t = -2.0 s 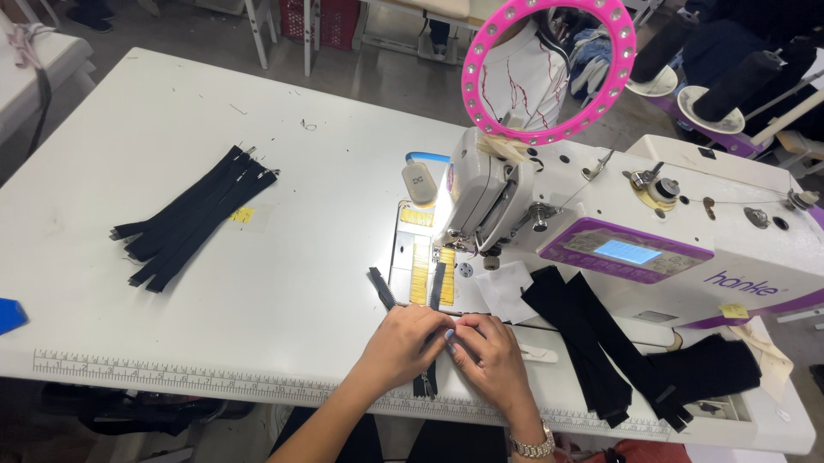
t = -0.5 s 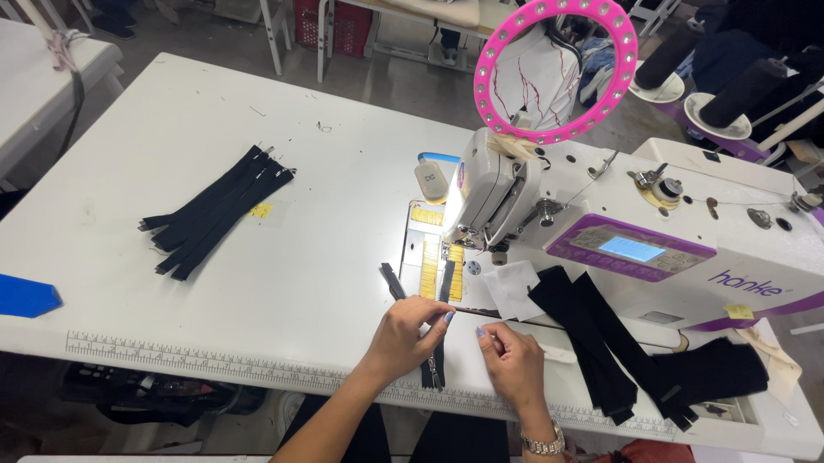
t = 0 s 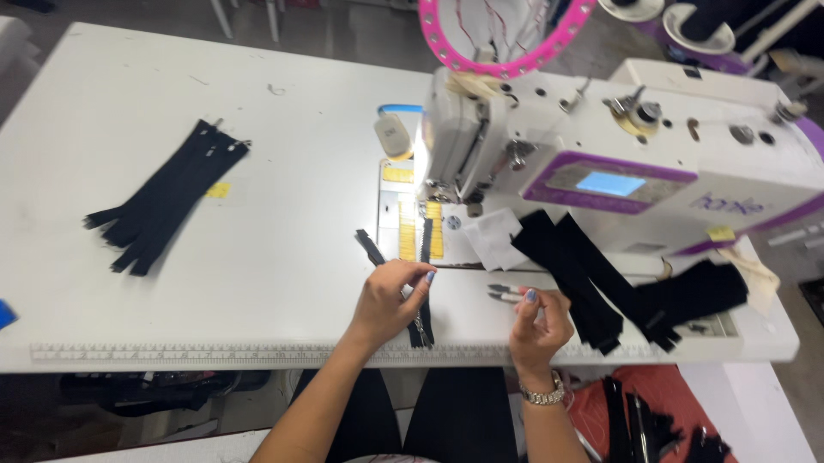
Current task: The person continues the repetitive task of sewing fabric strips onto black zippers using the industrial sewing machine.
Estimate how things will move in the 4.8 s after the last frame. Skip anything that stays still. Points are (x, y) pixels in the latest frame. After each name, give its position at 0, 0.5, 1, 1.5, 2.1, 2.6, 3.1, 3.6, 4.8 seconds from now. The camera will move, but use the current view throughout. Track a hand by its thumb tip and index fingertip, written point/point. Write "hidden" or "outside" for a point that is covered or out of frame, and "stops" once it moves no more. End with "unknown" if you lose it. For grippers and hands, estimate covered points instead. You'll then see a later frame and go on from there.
black fabric strip: (568, 280) (578, 277) (450, 284) (372, 292) (360, 319) (367, 316) (361, 324) (359, 331) (361, 336)
white thread snips: (511, 295) (511, 295) (511, 295) (511, 295) (511, 293) (498, 309) (403, 275) (398, 288) (396, 290)
left hand: (433, 278)/(436, 271) (435, 282)/(438, 277) (431, 305)/(419, 261) (385, 272)/(392, 280) (376, 282)/(385, 273) (384, 281)/(385, 278) (377, 277)/(386, 283) (383, 287)/(387, 298) (384, 293)/(389, 303)
right hand: (533, 288)/(520, 303) (584, 282)/(587, 278) (467, 289)/(463, 275) (416, 306)/(411, 295) (509, 293)/(516, 271) (503, 315)/(500, 295) (412, 285)/(406, 280) (406, 292)/(400, 302) (405, 296)/(401, 304)

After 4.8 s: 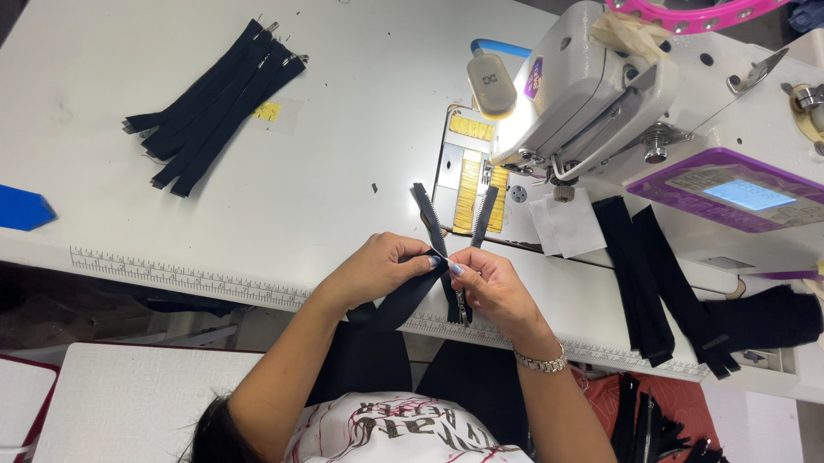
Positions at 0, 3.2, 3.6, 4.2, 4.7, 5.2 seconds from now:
black fabric strip: (399, 300) (374, 225) (405, 297) (440, 305) (400, 321) (415, 339)
white thread snips: (448, 262) (573, 287) (597, 281) (606, 299) stops
left hand: (431, 259)/(434, 270) (367, 217)/(375, 200) (390, 258)/(388, 228) (443, 313)/(429, 294) (398, 301)/(403, 289) (408, 329)/(367, 265)
right hand: (453, 267)/(445, 272) (564, 292)/(582, 277) (594, 296)/(619, 269) (448, 314)/(444, 282) (418, 315)/(420, 308) (417, 335)/(418, 329)

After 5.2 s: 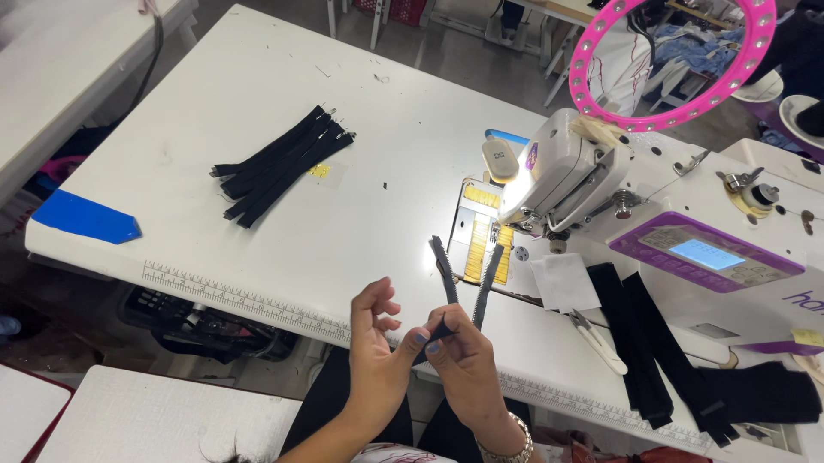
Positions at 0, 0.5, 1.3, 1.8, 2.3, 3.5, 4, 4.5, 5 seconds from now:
black fabric strip: (425, 345) (405, 340) (386, 329) (391, 330) (408, 325) (396, 348) (397, 353) (397, 352) (394, 344)
left hand: (421, 330)/(389, 283) (403, 311)/(402, 317) (376, 272)/(377, 265) (391, 300)/(380, 255) (414, 321)/(408, 270) (402, 300)/(406, 300) (385, 283)/(379, 272) (386, 283)/(370, 266) (387, 287)/(367, 269)
right hand: (428, 339)/(428, 339) (400, 359)/(416, 353) (378, 358)/(408, 369) (371, 358)/(388, 353) (428, 327)/(410, 294) (403, 328)/(400, 329) (391, 331)/(389, 327) (393, 328)/(386, 327) (393, 338)/(389, 335)

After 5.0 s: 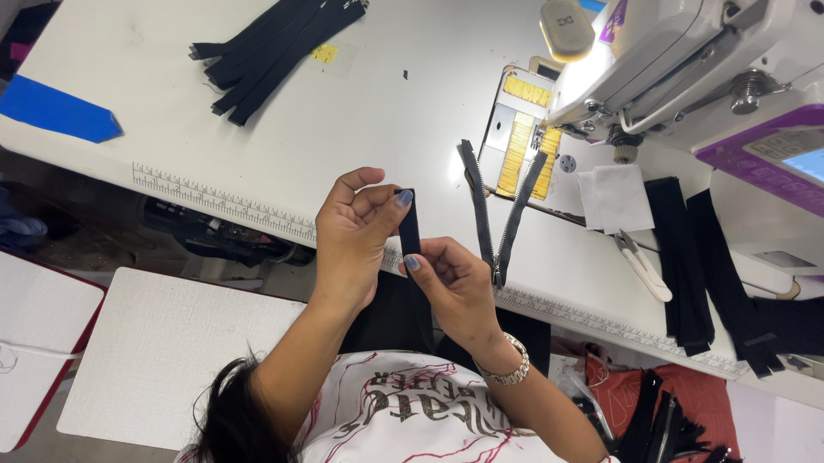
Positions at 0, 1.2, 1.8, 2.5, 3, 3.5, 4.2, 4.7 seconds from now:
black fabric strip: (412, 264) (418, 279) (459, 246) (510, 228) (519, 218) stops
left hand: (405, 199)/(382, 177) (407, 199)/(385, 187) (461, 180)/(440, 173) (527, 162)/(534, 135) (530, 153)/(524, 139) (531, 151)/(519, 143) (528, 161)/(522, 156) (525, 153)/(521, 142)
right hand: (412, 256)/(407, 253) (421, 280)/(418, 280) (459, 269)/(464, 249) (510, 218)/(514, 203) (517, 213)/(519, 197) (514, 216)/(516, 199) (513, 216)/(514, 199) (513, 215)/(516, 193)

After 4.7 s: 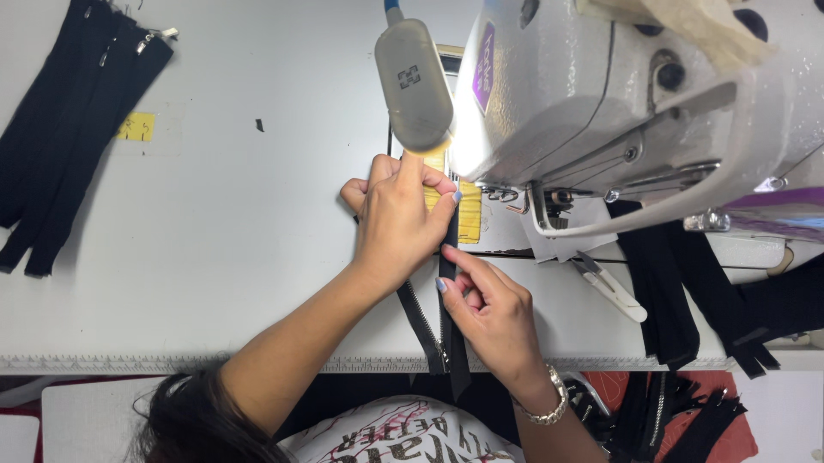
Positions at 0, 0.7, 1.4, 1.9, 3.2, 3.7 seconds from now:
open black zipper: (429, 298) (429, 298) (429, 298) (429, 298) (442, 286) (438, 283)
left hand: (446, 198)/(438, 183) (450, 195)/(439, 163) (436, 229)/(448, 207) (441, 238)/(450, 203) (431, 232)/(453, 191) (433, 229)/(452, 185)
right hand: (447, 283)/(445, 252) (446, 277)/(448, 237) (447, 275)/(454, 237) (451, 276)/(448, 250) (451, 247)/(450, 244) (451, 241)/(450, 206)

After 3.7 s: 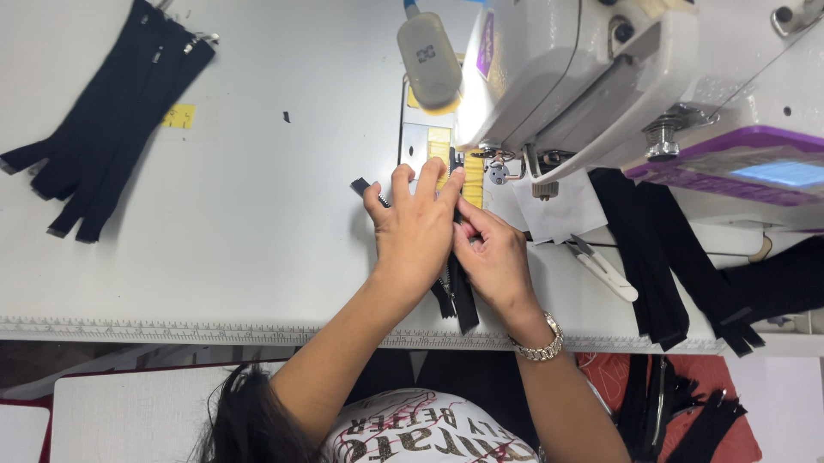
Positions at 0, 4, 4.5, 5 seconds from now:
black fabric strip: (458, 255) (464, 233) (452, 251) (454, 250)
open black zipper: (444, 264) (431, 250) (423, 259) (425, 261)
left hand: (439, 217)/(456, 176) (473, 310)/(454, 236) (466, 327)/(445, 250) (450, 298)/(443, 253)
right hand: (455, 227)/(454, 195) (488, 289)/(494, 278) (475, 287)/(472, 272) (465, 286)/(457, 289)

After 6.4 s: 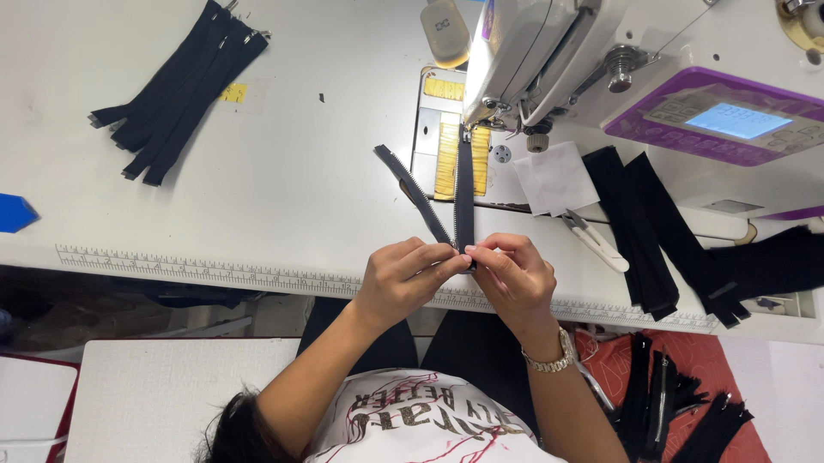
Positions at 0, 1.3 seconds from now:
left hand: (465, 262)/(469, 258) (434, 254)/(442, 234)
right hand: (470, 252)/(466, 251) (460, 272)/(452, 268)

